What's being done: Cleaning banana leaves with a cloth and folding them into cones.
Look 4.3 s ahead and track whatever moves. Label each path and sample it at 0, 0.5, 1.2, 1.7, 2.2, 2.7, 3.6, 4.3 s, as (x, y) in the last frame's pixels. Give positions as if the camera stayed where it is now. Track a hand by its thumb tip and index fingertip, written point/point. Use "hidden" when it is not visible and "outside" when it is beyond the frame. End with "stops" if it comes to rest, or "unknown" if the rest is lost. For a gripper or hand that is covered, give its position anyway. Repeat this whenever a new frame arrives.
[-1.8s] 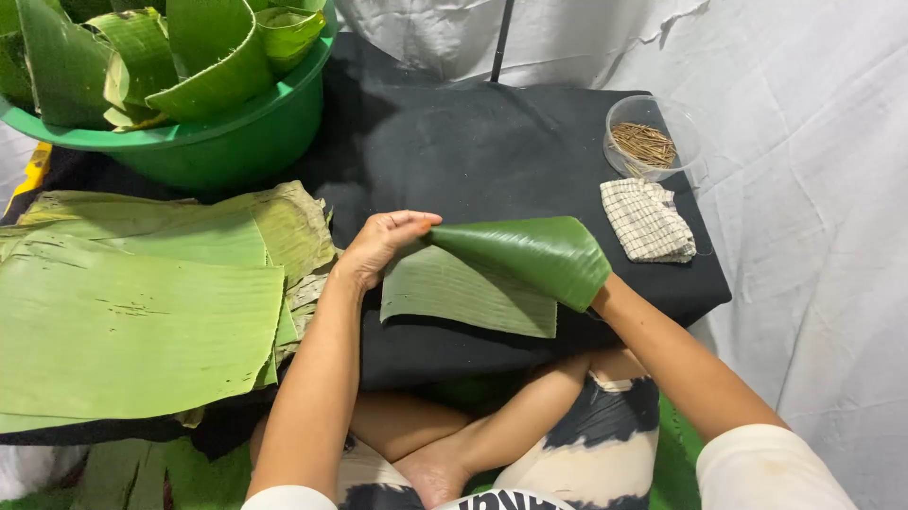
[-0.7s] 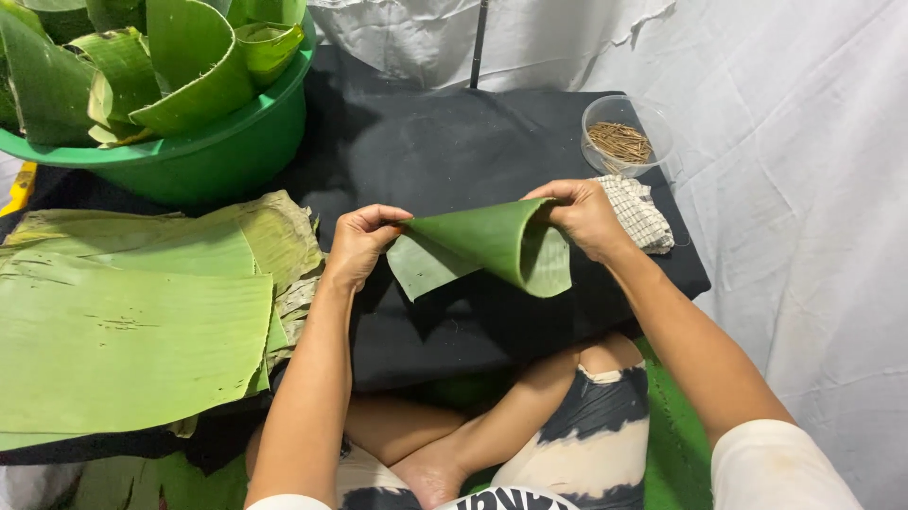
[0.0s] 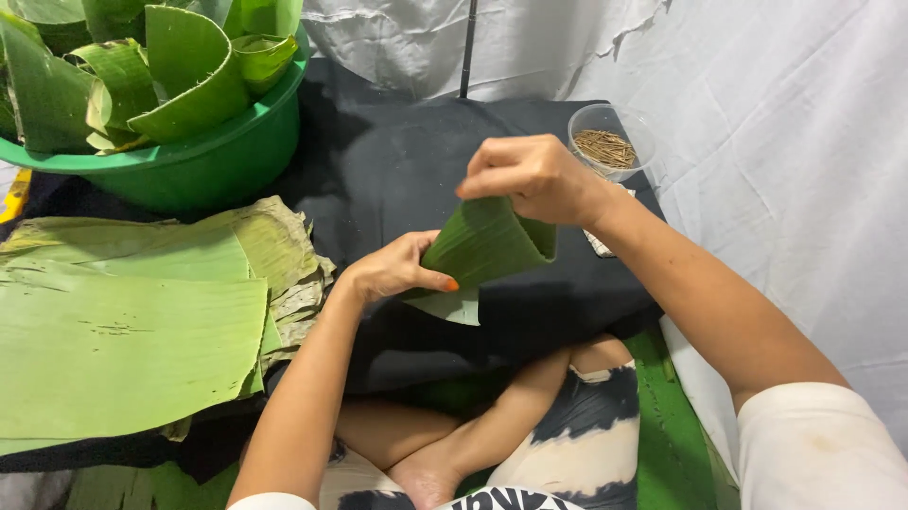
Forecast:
dark green banana leaf: (482, 249) (470, 216) (408, 162) (394, 179) (392, 189) (439, 210) (446, 226) (456, 232)
left hand: (456, 290)/(467, 254) (454, 297)/(466, 246) (430, 205)/(419, 192) (429, 196)/(458, 210) (452, 203)/(367, 194) (427, 213)/(396, 192) (482, 234)/(403, 175) (478, 241)/(439, 183)
right hand: (511, 168)/(458, 194) (505, 171)/(498, 155) (478, 215)/(480, 195) (458, 243)/(468, 228) (476, 238)/(478, 216) (506, 235)/(508, 217) (498, 243)/(502, 225) (498, 241)/(500, 223)

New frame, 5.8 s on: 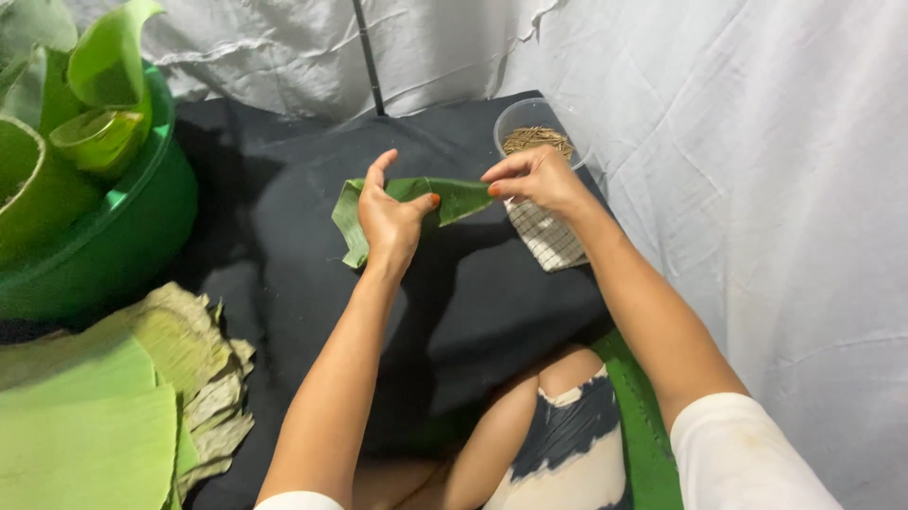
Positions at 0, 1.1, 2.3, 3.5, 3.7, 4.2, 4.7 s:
dark green banana leaf: (414, 201) (458, 163) (456, 162) (452, 165) (452, 164) (455, 162) (457, 159)
small wooden pin: hidden hidden (489, 170) (484, 151) (486, 161) hidden hidden
left hand: (441, 202)/(396, 154) (468, 164)/(447, 144) (473, 162)/(447, 141) (472, 170)/(449, 150) (472, 171)/(449, 151) (470, 168)/(451, 149) (476, 166)/(456, 145)
right hand: (491, 192)/(486, 174) (529, 177)/(522, 169) (496, 170)/(495, 169) (492, 160)/(488, 152) (493, 161)/(490, 159) stops

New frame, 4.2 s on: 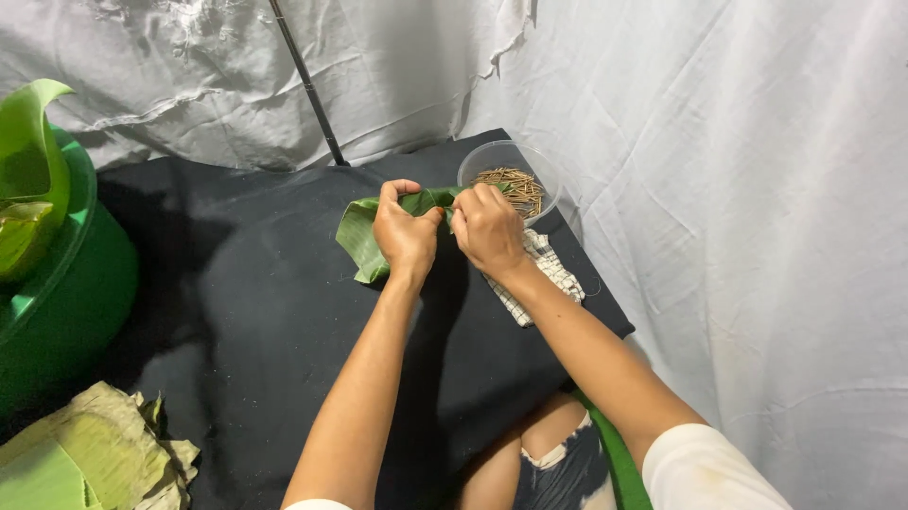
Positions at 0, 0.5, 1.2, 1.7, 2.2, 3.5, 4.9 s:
dark green banana leaf: (421, 207) (423, 204) (442, 213) (446, 212) (429, 204) (298, 276) (328, 278)
small wooden pin: hidden hidden (468, 214) (467, 213) (452, 205) hidden hidden
left hand: (438, 211)/(416, 192) (444, 209)/(421, 189) (458, 216)/(431, 190) (460, 212)/(434, 188) (430, 211)/(409, 182) (262, 285)/(243, 245) (357, 365)/(172, 279)
right hand: (459, 209)/(462, 212) (458, 208)/(458, 210) (471, 220)/(468, 211) (468, 216)/(470, 207) (495, 201)/(497, 178) (378, 328)/(369, 286) (324, 385)/(329, 355)

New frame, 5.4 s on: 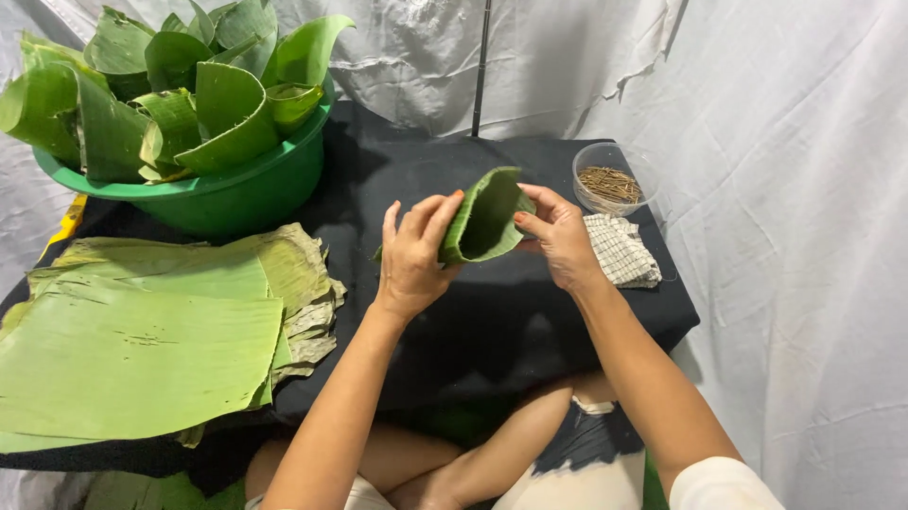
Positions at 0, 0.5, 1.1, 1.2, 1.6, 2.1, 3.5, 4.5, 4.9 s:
dark green banana leaf: (482, 218) (466, 219) (424, 225) (420, 213) (372, 196) (265, 150) outside (65, 28) (77, 39)
left hand: (461, 258)/(461, 192) (438, 274)/(429, 223) (409, 260)/(391, 234) (407, 264)/(387, 228) (346, 282)/(326, 216) (232, 253)/(203, 181) (138, 69)/outside (127, 101)/(50, 33) (143, 110)/(58, 37)
right hand: (511, 214)/(513, 185) (520, 195)/(511, 182) (486, 190)/(467, 182) (482, 181)/(460, 175) (443, 156)/(424, 145) (352, 105)/(331, 93) outside (91, 45)/(84, 29) (91, 48)/(101, 31)

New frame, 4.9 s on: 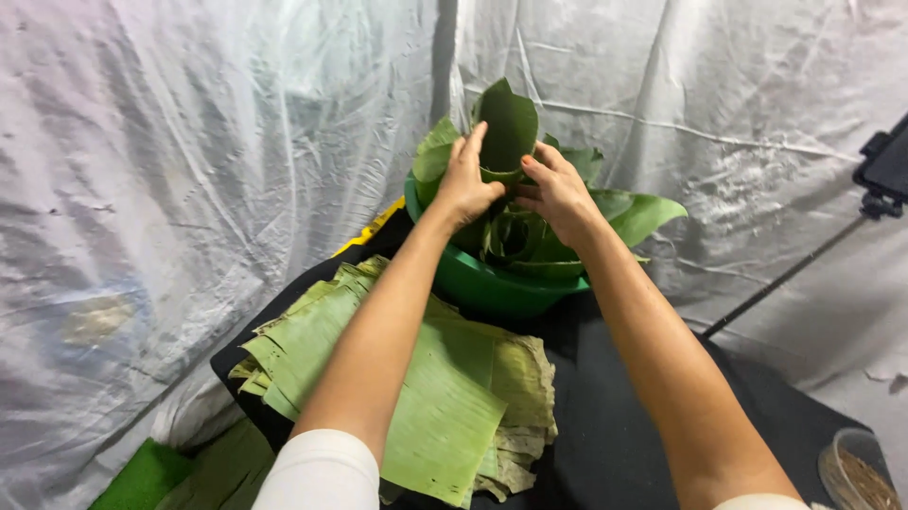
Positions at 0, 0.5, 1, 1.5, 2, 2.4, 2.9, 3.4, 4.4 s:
dark green banana leaf: (504, 135) (519, 136) (527, 138) (599, 126) (591, 148) (583, 147) (598, 153) (620, 122) (536, 140)
left hand: (499, 190)/(483, 123) (495, 192)/(492, 126) (506, 190)/(498, 125) (507, 154)/(506, 121) (515, 176)/(517, 164) (525, 184)/(525, 161) (504, 175)/(503, 153) (514, 162)/(524, 145) (492, 199)/(490, 176)
right hand: (524, 154)/(524, 137) (528, 158)/(528, 142) (547, 167)/(536, 144) (635, 154)/(628, 131) (635, 166)/(636, 153) (646, 153)/(622, 157) (626, 172)/(627, 158) (645, 140)/(654, 117) (579, 144)/(571, 121)

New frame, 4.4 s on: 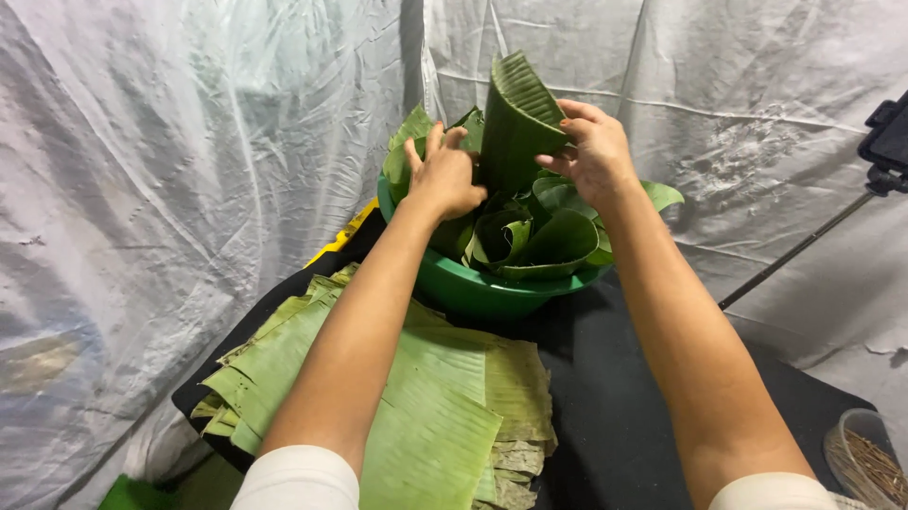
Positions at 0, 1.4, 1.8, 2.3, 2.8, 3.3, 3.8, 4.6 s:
dark green banana leaf: (518, 125) (505, 151) (505, 151) hidden hidden hidden hidden hidden
light green banana leaf with slits: (390, 422) (387, 363) (403, 381) (506, 386) (650, 418) (705, 439) (700, 438) (691, 428)
white checkered cloth: outside outside outside outside outside (833, 468) (730, 398) (794, 424)
left hand: (474, 192)/(471, 166) (324, 325)/(316, 281) (313, 323)/(305, 304) (400, 335)/(397, 319) (530, 359)/(538, 342) (577, 382)/(587, 370) (586, 389)/(596, 382) (585, 396)/(590, 392)
right hand: (565, 126)/(555, 102) (459, 372)/(461, 321) (513, 363)/(510, 352) (611, 376)/(612, 369) (747, 410)/(748, 403) (803, 469)/(807, 444) (706, 413)/(698, 387) (761, 442)/(753, 411)

